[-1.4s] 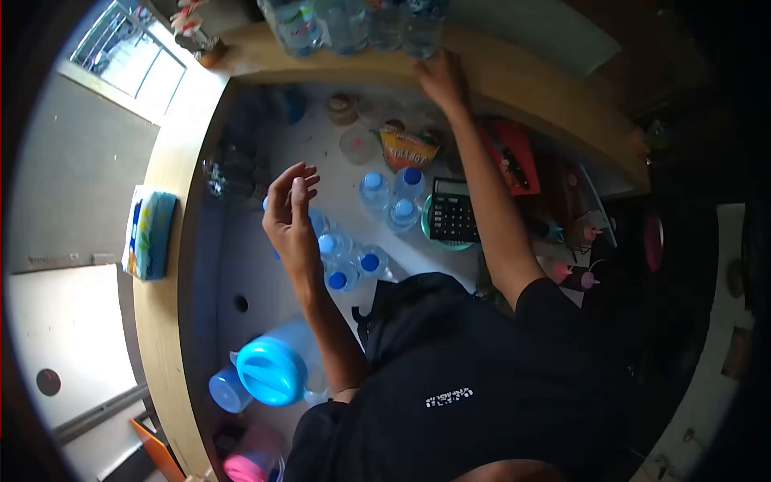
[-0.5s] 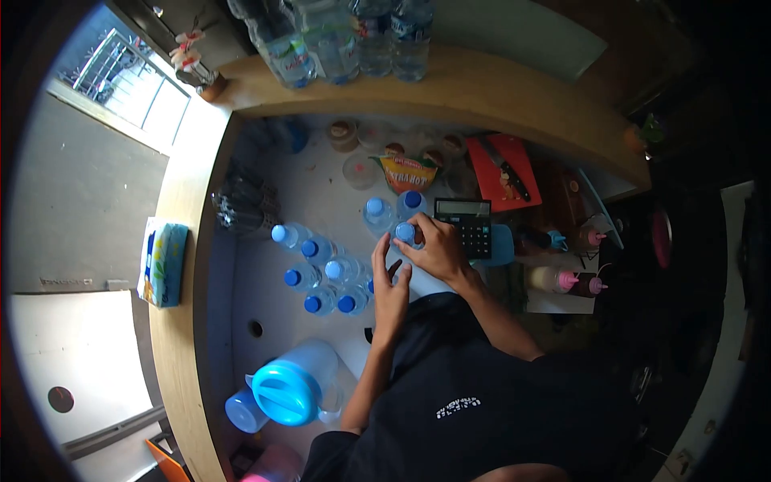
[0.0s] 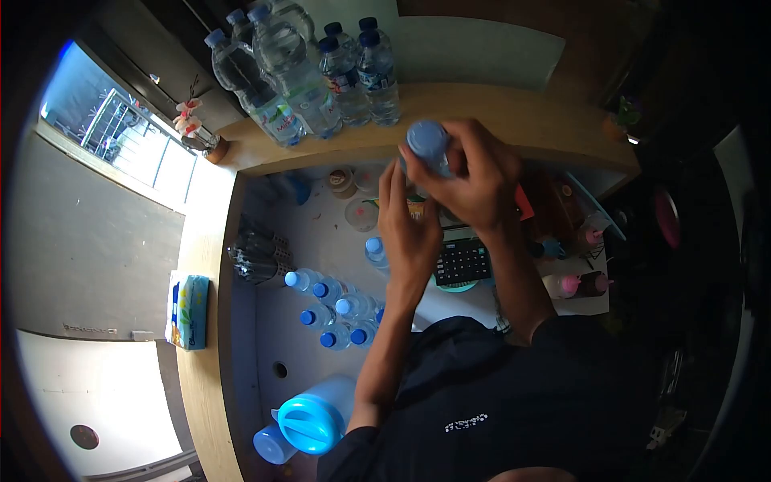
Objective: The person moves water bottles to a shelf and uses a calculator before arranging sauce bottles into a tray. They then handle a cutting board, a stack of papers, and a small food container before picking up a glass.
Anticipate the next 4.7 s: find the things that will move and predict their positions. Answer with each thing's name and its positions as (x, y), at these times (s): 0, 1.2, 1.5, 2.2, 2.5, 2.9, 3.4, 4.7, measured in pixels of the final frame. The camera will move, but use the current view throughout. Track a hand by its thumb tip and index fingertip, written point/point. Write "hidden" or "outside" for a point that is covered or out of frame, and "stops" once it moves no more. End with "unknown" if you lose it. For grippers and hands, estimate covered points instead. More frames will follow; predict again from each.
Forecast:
small water bottle with light blue cap: (429, 151) (426, 82) (419, 67) (413, 70) (405, 31) stops
small water bottle with light blue cap: (354, 307) (354, 307) (354, 307) (354, 307) (354, 307) (354, 307) (358, 302) (422, 91)
left hand: (430, 198)/(405, 159) (423, 146)/(420, 136) (420, 179)/(424, 168) (354, 257)/(378, 233) (319, 336)/(341, 302) (327, 322)/(328, 311) (351, 318)/(334, 300) (441, 103)/(410, 93)
right hand: (406, 151)/(438, 134) (418, 126)/(438, 106) (412, 107)/(429, 93) (413, 103)/(426, 92) (433, 140)/(435, 137) (354, 307)/(346, 290) (346, 305)/(345, 288) (416, 130)/(443, 100)

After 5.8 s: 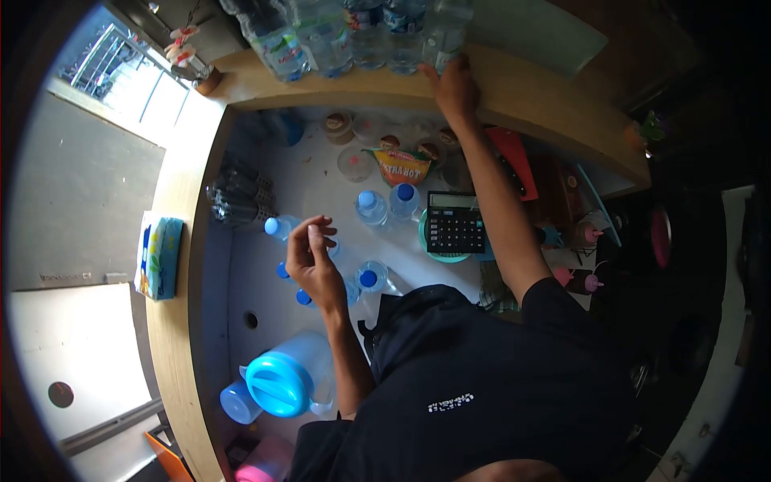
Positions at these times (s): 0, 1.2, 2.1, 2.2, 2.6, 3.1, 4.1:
small water bottle with light blue cap: (371, 207) (368, 208) (494, 84) (506, 68) (516, 51) (509, 51) (485, 19)
left hand: (312, 225)/(321, 217) (364, 241)/(344, 224) (474, 105)/(459, 67) (486, 96)/(470, 61) (495, 84)/(476, 57) (479, 122)/(473, 108) (421, 218)/(423, 209)
right hand: (417, 67)/(456, 61) (361, 209)/(372, 194) (474, 83)/(506, 67) (492, 62)/(519, 50) (510, 22)/(536, 15) (482, 92)/(501, 83) (466, 59)/(482, 59)

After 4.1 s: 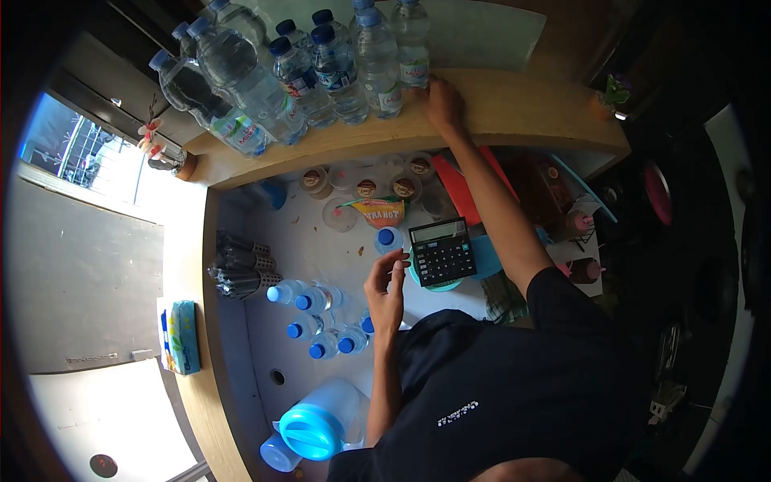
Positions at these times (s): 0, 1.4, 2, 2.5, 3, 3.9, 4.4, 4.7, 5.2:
small water bottle with light blue cap: (287, 293) (284, 295) (288, 253) (424, 111) (422, 74) (420, 60) (414, 69) stops
left hand: (400, 262)/(401, 252) (288, 319)/(271, 311) (325, 244)/(279, 227) (444, 130)/(404, 96) (440, 116)/(406, 92) (399, 301)/(403, 298) (423, 333)/(429, 341) (429, 364)/(436, 360) (396, 369)/(394, 356)
right hand: (411, 89)/(427, 83) (279, 297)/(276, 284) (288, 274)/(275, 236) (420, 147)/(446, 105) (414, 127)/(439, 102) (415, 112)/(433, 108) (456, 140)/(456, 138) (450, 254)/(448, 265) (386, 338)/(382, 317)

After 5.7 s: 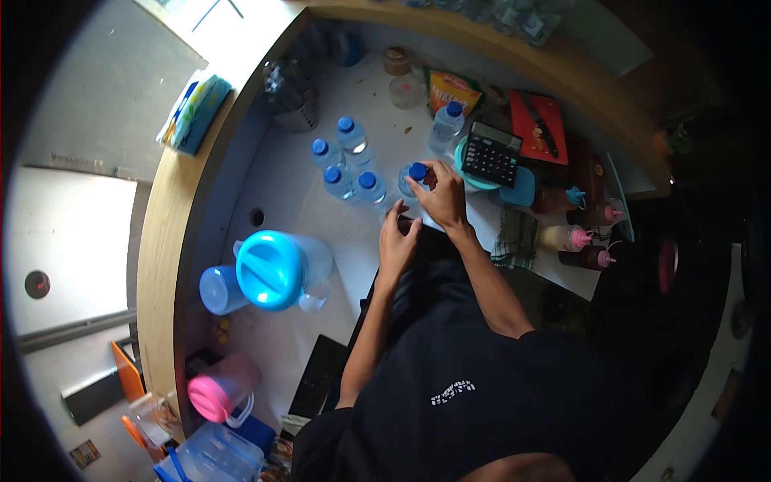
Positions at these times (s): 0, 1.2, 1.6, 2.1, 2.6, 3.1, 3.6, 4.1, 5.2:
small water bottle with dark blue cap: (414, 181) (586, 44) (577, 32) (570, 17) (568, 16) (580, 3) stops
small water bottle with dark blue cap: (371, 188) (371, 188) (371, 188) (371, 188) (371, 188) (371, 188) (372, 186) (397, 168) (584, 49)
left hand: (416, 221)/(401, 202) (600, 65)/(579, 41) (552, 95)/(546, 94) (464, 182)/(459, 188) (389, 196)/(394, 203) (369, 213)/(369, 212) (380, 213)/(359, 202) (421, 180)/(387, 152) (603, 67)/(583, 38)
right hand: (409, 180)/(421, 168) (567, 75)/(589, 66) (559, 53)/(576, 55) (554, 39)/(569, 41) (548, 35)/(567, 40) (503, 82)/(499, 81) (367, 190)/(371, 172) (397, 177)/(404, 151) (557, 73)/(583, 69)

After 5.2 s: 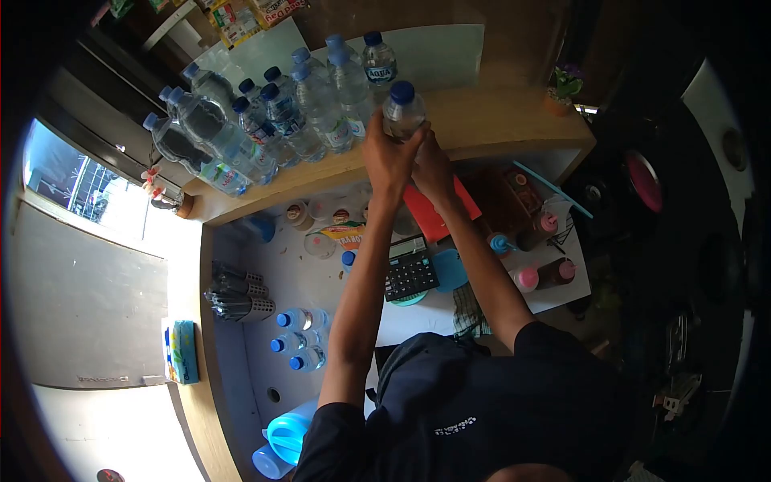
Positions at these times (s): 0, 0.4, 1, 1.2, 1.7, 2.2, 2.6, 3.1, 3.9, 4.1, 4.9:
small water bottle with dark blue cap: (404, 117) (399, 102) (390, 94) stops
small water bottle with dark blue cap: (306, 360) (306, 360) (306, 360) (306, 360) (306, 360) (306, 362) (315, 342) (379, 220) (440, 91) (432, 81) (417, 83)
left hand: (424, 127)/(390, 112) (408, 213)/(404, 203) (361, 325)/(364, 319) (349, 333)/(353, 328) (322, 368)/(315, 368) (326, 365)/(302, 363) (339, 340)/(312, 329) (414, 224)/(368, 201) (452, 152)/(439, 148) (435, 237)/(435, 235) (386, 336)/(389, 332)
right hand: (403, 156)/(423, 127) (398, 148)/(419, 130) (399, 138)/(411, 139) (396, 143)/(412, 146) (305, 354)/(297, 339) (304, 365)/(299, 352) (308, 352)/(303, 335) (419, 237)/(420, 195) (429, 130)/(448, 114) (422, 121)/(442, 103) (413, 109)/(428, 92)

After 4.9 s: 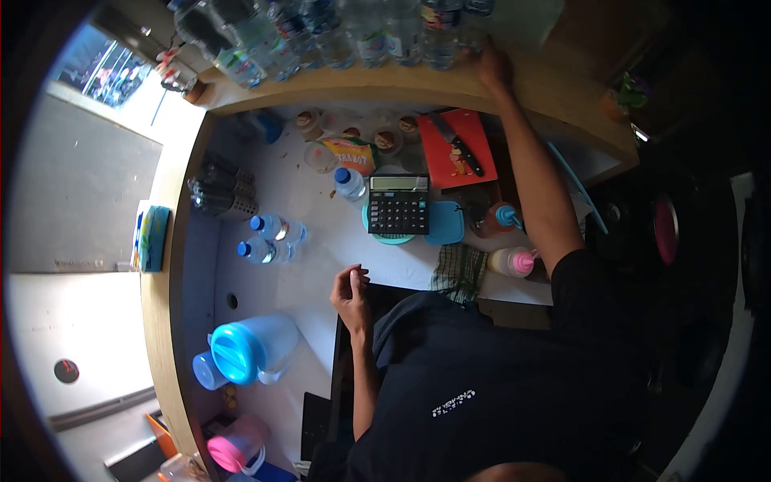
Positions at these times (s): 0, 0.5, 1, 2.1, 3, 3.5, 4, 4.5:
small water bottle with dark blue cap: (475, 22) outside outside outside outside outside outside hidden
small water bottle with dark blue cap: (272, 228) (272, 228) (272, 228) (258, 242) (462, 91) (490, 42) (478, 34) (475, 29)
left hand: (355, 270)/(359, 266) (321, 286)/(327, 281) (284, 290)/(291, 284) (282, 248)/(262, 231) (465, 137)/(448, 112) (394, 222)/(397, 211) (351, 228)/(353, 218) (362, 240)/(364, 231)
right hand: (462, 49)/(485, 40) (482, 58)/(494, 50) (271, 230)/(263, 210) (219, 261)/(220, 239) (456, 105)/(491, 76) (462, 74)/(496, 67) (454, 67)/(490, 62) (461, 67)/(489, 63)

